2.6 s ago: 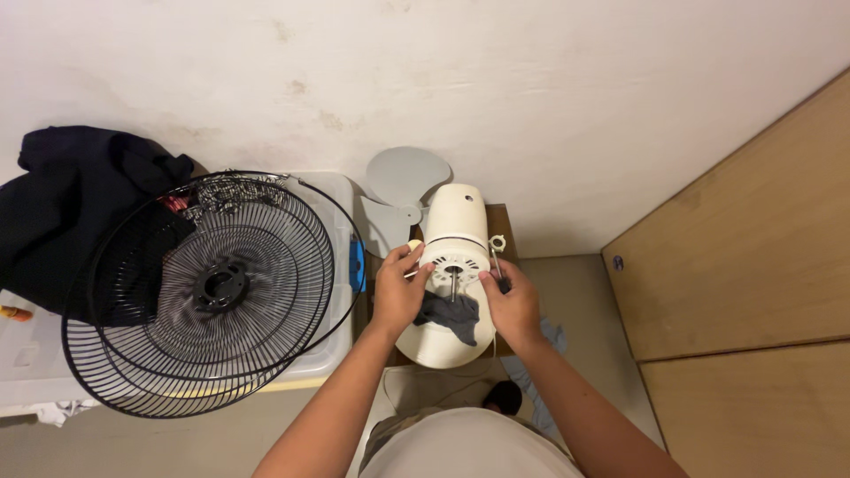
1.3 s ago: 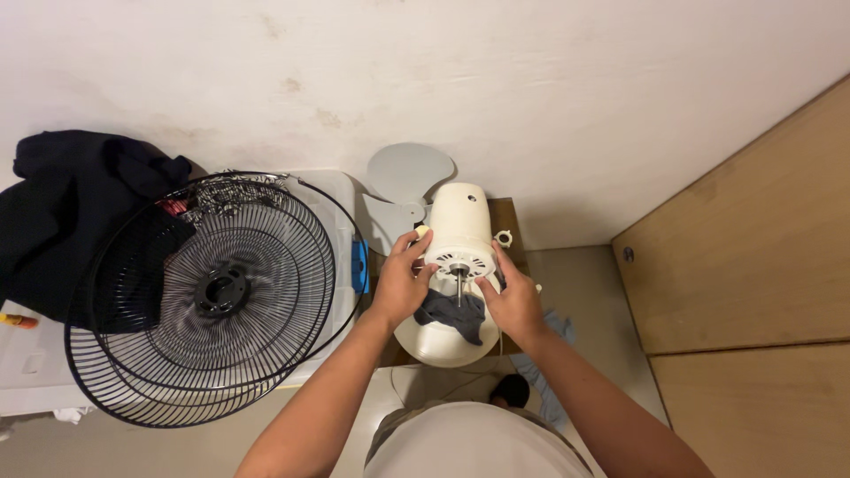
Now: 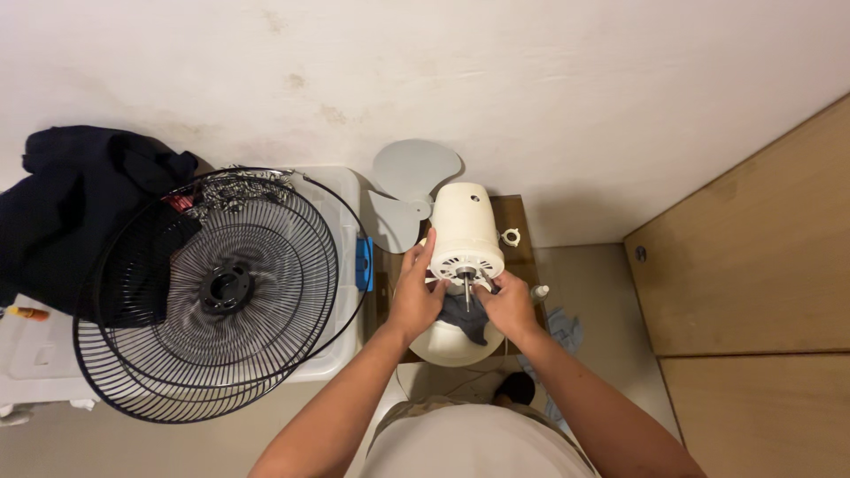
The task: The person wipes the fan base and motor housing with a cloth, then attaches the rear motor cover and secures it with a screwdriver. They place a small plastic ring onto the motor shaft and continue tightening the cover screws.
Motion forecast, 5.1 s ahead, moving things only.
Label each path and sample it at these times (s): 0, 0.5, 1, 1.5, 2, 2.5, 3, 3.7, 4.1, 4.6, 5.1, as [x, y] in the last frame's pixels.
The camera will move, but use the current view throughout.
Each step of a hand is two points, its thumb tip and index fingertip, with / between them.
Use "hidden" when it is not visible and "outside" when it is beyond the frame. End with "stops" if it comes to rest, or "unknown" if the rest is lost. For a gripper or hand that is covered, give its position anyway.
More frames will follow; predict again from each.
black and white handled screwdriver: [491, 284] [493, 288] [491, 287] [498, 291] [501, 290] [496, 288] [502, 289] [501, 286] [504, 306] [495, 294] [499, 294]
left hand: [445, 285]/[432, 229] [447, 287]/[430, 229] [446, 290]/[430, 231] [451, 285]/[429, 232] [453, 288]/[429, 233] [455, 289]/[428, 233] [450, 282]/[428, 234] [442, 280]/[424, 232] [487, 231]/[415, 212] [489, 232]/[435, 218] [490, 240]/[443, 221]
right hand: [475, 286]/[478, 275] [474, 288]/[480, 269] [475, 289]/[477, 274] [476, 286]/[482, 272] [478, 286]/[482, 266] [471, 285]/[479, 261] [480, 281]/[483, 263] [481, 284]/[490, 264] [505, 257]/[481, 272] [503, 249]/[474, 276] [506, 247]/[478, 275]

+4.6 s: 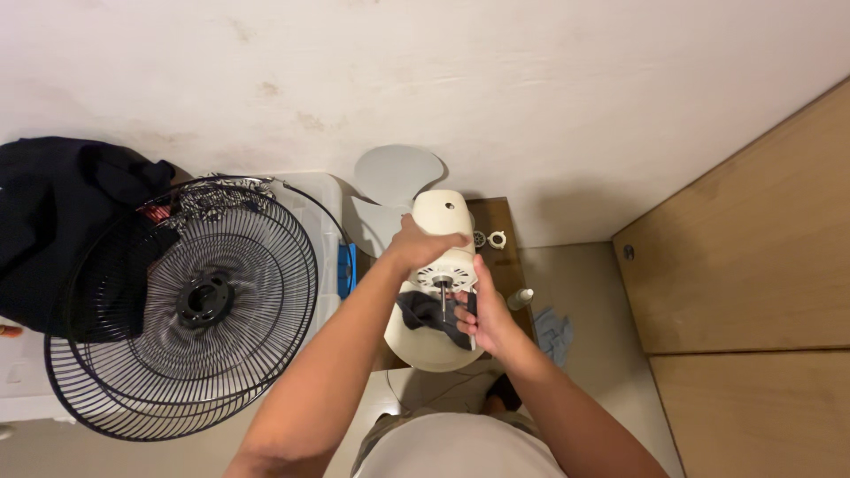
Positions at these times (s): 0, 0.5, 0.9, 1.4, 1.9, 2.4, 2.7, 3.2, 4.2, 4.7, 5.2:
black and white handled screwdriver: [471, 304] [475, 304] [477, 300] [477, 299] [482, 280] [485, 275] [486, 278] [479, 277] [486, 275] [491, 272] [495, 273]
left hand: [466, 241]/[414, 225] [465, 251]/[420, 228] [465, 250]/[425, 227] [461, 248]/[417, 228] [451, 257]/[419, 235] [452, 255]/[413, 230] [424, 289]/[398, 231] stops
right hand: [480, 258]/[452, 285] [483, 257]/[455, 284] [484, 257]/[460, 279] [482, 257]/[455, 278] [469, 260]/[457, 275] [469, 261]/[460, 275] [458, 286]/[477, 238] [450, 284]/[477, 227] [465, 283]/[473, 243] [458, 276]/[471, 244] [461, 277]/[469, 249]

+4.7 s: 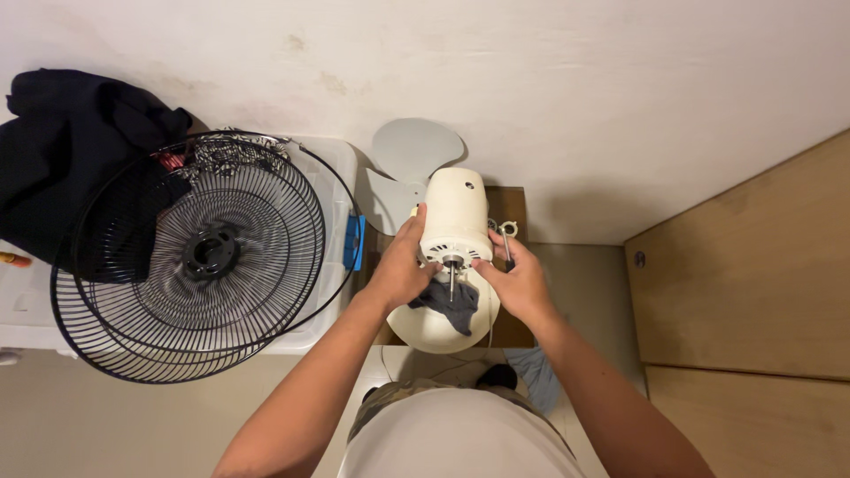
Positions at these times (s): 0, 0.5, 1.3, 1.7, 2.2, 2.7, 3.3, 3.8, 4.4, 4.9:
black and white handled screwdriver: [509, 260] [512, 261] [508, 267] [498, 267] [499, 302] [491, 309] [492, 306] [498, 277] [496, 268] [497, 269]
left hand: [439, 268]/[420, 199] [440, 268]/[424, 202] [440, 267]/[419, 201] [443, 267]/[420, 199] [438, 267]/[417, 201] [439, 267]/[421, 202] [437, 268]/[415, 213] [428, 256]/[422, 238] [433, 255]/[426, 240] [431, 256]/[425, 247]
right hand: [475, 262]/[490, 230] [478, 263]/[487, 236] [476, 265]/[488, 249] [470, 267]/[472, 248] [466, 268]/[466, 264] [463, 271]/[464, 256] [464, 275]/[466, 265] [479, 262]/[485, 252] [474, 251]/[491, 234] [472, 255]/[489, 235]

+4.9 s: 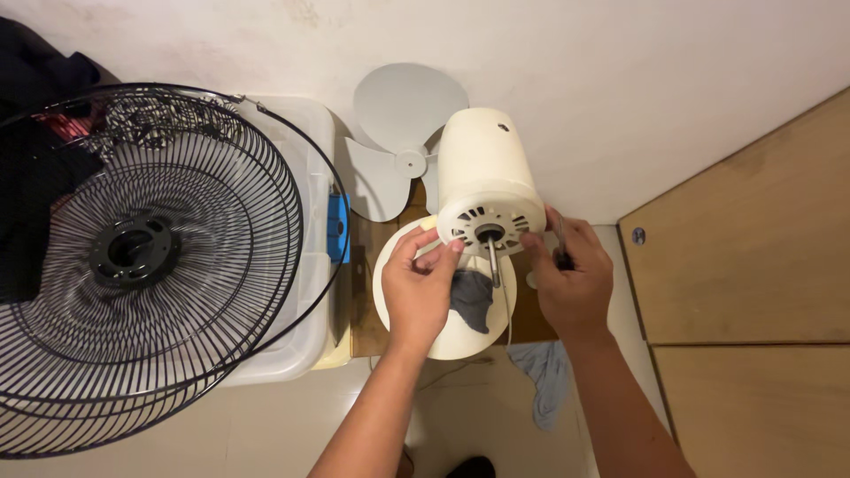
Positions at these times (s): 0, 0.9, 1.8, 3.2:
black and white handled screwdriver: [562, 256] [554, 257] [526, 266] [521, 252]
left hand: [457, 245]/[443, 232] [453, 249]/[445, 236] [454, 243]/[447, 232] [456, 237]/[461, 242]
right hand: [523, 238]/[545, 207] [521, 241]/[539, 201] [494, 253]/[499, 242] [502, 245]/[489, 248]

